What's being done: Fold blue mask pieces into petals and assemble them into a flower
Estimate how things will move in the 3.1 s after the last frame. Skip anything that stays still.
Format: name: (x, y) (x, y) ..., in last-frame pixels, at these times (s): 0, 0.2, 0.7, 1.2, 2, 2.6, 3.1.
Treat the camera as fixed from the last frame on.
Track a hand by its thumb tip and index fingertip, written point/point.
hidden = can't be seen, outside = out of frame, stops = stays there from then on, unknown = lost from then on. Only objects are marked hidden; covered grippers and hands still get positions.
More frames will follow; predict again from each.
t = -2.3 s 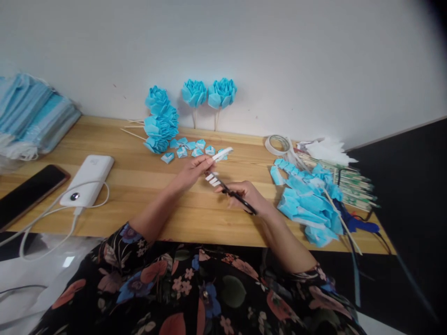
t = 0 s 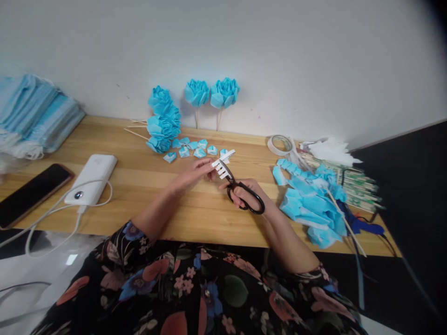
black scissors: (238, 188) (238, 188) (237, 187) (229, 197) (234, 195) (227, 202) (227, 202)
thin white tape ring: (224, 157) (224, 156) (224, 156) (219, 161) (209, 145) (221, 152) (229, 172)
left hand: (218, 164)/(214, 173) (218, 164)/(214, 173) (217, 164)/(214, 172) (216, 160)/(215, 166) (205, 147)/(206, 158) (212, 157)/(213, 168) (222, 173)/(216, 180)
right hand: (233, 188)/(225, 196) (232, 189)/(227, 198) (231, 188)/(220, 191) (215, 202)/(212, 197) (239, 194)/(227, 185) (237, 183)/(237, 179) (230, 170)/(225, 171)

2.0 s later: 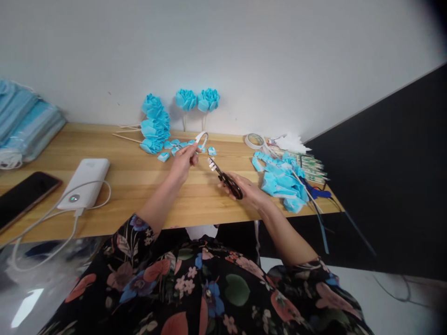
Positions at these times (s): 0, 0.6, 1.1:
black scissors: (226, 180) (221, 188) (221, 188)
thin white tape ring: (202, 140) (212, 145) (221, 160)
left hand: (199, 142)/(199, 152) (206, 149)/(206, 159) (216, 162)/(210, 170)
right hand: (231, 176)/(219, 174) (227, 171)/(227, 169) (222, 158)/(217, 161)

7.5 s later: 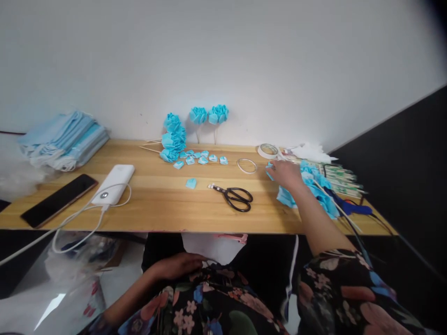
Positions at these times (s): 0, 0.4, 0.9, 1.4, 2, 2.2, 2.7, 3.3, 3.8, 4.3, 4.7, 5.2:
blue and white mask piece: (270, 171) (250, 166) (214, 158) (212, 161) (212, 161) (213, 162) (210, 166) (208, 163) (210, 164) (212, 163) stops
left hand: (202, 266)/(208, 263) (189, 240)/(208, 240) (210, 157)/(220, 165) (206, 163)/(209, 155) (207, 163)/(209, 154) (207, 164)/(210, 155) (207, 165)/(209, 158) (206, 164)/(208, 157) (208, 165)/(209, 157) (213, 167)/(211, 153) (211, 171)/(209, 153) (210, 173)/(211, 153)
right hand: (270, 169)/(272, 168) (263, 167)/(257, 163) (219, 163)/(210, 157) (226, 161)/(220, 154) (220, 170)/(219, 158) (220, 170)/(218, 167) (224, 169)/(219, 172) (221, 170)/(216, 153) (219, 168)/(218, 169) (221, 166)/(222, 169) (221, 166)/(221, 169) (221, 166)/(221, 157)

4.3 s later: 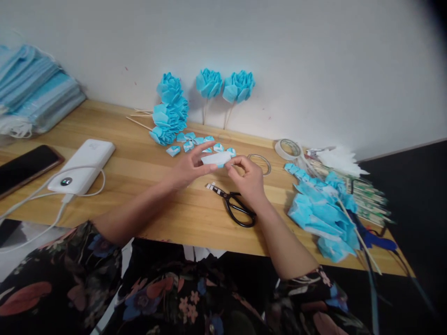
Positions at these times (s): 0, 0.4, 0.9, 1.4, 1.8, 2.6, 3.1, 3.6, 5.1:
blue and white mask piece: (217, 160) (216, 161) (218, 162) (221, 165) (226, 163) (225, 166) (229, 160) (258, 146) (250, 148)
left hand: (217, 166)/(217, 144) (213, 169)/(215, 143) (212, 171)/(217, 145) (214, 171)/(220, 143) (213, 164)/(216, 151) (215, 166)/(215, 167) (213, 159)/(207, 162) (198, 148)/(192, 162) (198, 263)/(171, 276)
right hand: (228, 166)/(228, 168) (227, 166)/(228, 168) (228, 165)/(230, 151) (226, 167)/(219, 163) (224, 167)/(226, 172) (223, 171)/(218, 169) (229, 165)/(229, 168) (253, 149)/(253, 154) (245, 150)/(245, 156)

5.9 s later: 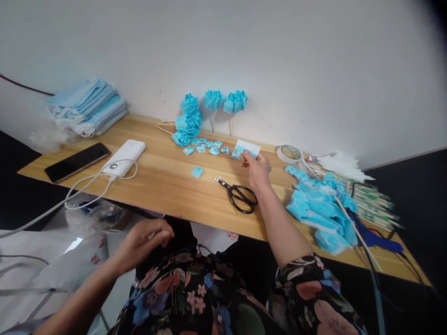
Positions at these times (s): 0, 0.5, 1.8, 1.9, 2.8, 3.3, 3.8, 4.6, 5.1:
blue and white mask piece: (247, 149) (248, 148) (245, 150) (248, 149) (258, 144) (255, 146) (255, 146) (254, 146) (250, 147)
left hand: (170, 227)/(168, 239) (176, 168)/(177, 171) (227, 127)/(226, 122) (231, 125)/(228, 122) (236, 124)/(235, 128) (230, 119)/(232, 116) (241, 94)/(250, 96) (218, 71)/(230, 64) (211, 127)/(210, 117)
right hand: (244, 150)/(245, 155) (245, 149)/(246, 155) (243, 150)/(243, 157) (245, 150)/(245, 156) (254, 146)/(253, 151) (252, 147)/(251, 151) (252, 147)/(251, 154) (250, 147)/(249, 153) (247, 150)/(247, 156)

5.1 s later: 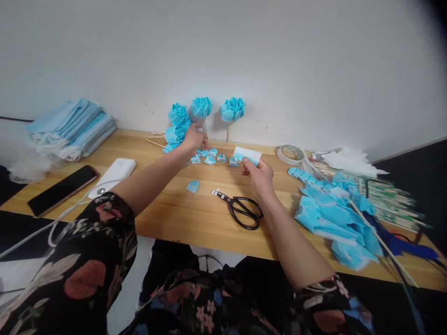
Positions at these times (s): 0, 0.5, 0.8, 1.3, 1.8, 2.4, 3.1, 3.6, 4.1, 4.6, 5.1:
blue and white mask piece: (247, 155) (247, 157) (247, 156) (245, 156) (222, 161) (215, 163) (212, 170) (212, 171) (212, 170) (210, 167) (208, 170)
left hand: (203, 137)/(202, 126) (206, 123)/(207, 122) (206, 124)/(207, 124) (207, 137)/(206, 135) (216, 166)/(209, 174) (205, 169)/(201, 175) (209, 171)/(209, 179) (210, 173)/(209, 181) (211, 173)/(208, 181) (213, 173)/(214, 178) (211, 173)/(209, 179)
right hand: (244, 158)/(245, 165) (243, 159)/(244, 165) (244, 158)/(244, 164) (241, 158)/(243, 164) (224, 165)/(226, 170) (222, 167)/(225, 175) (217, 172)/(221, 179) (218, 172)/(217, 166) (218, 173)/(217, 165) (217, 172)/(218, 162) (224, 176)/(212, 174)

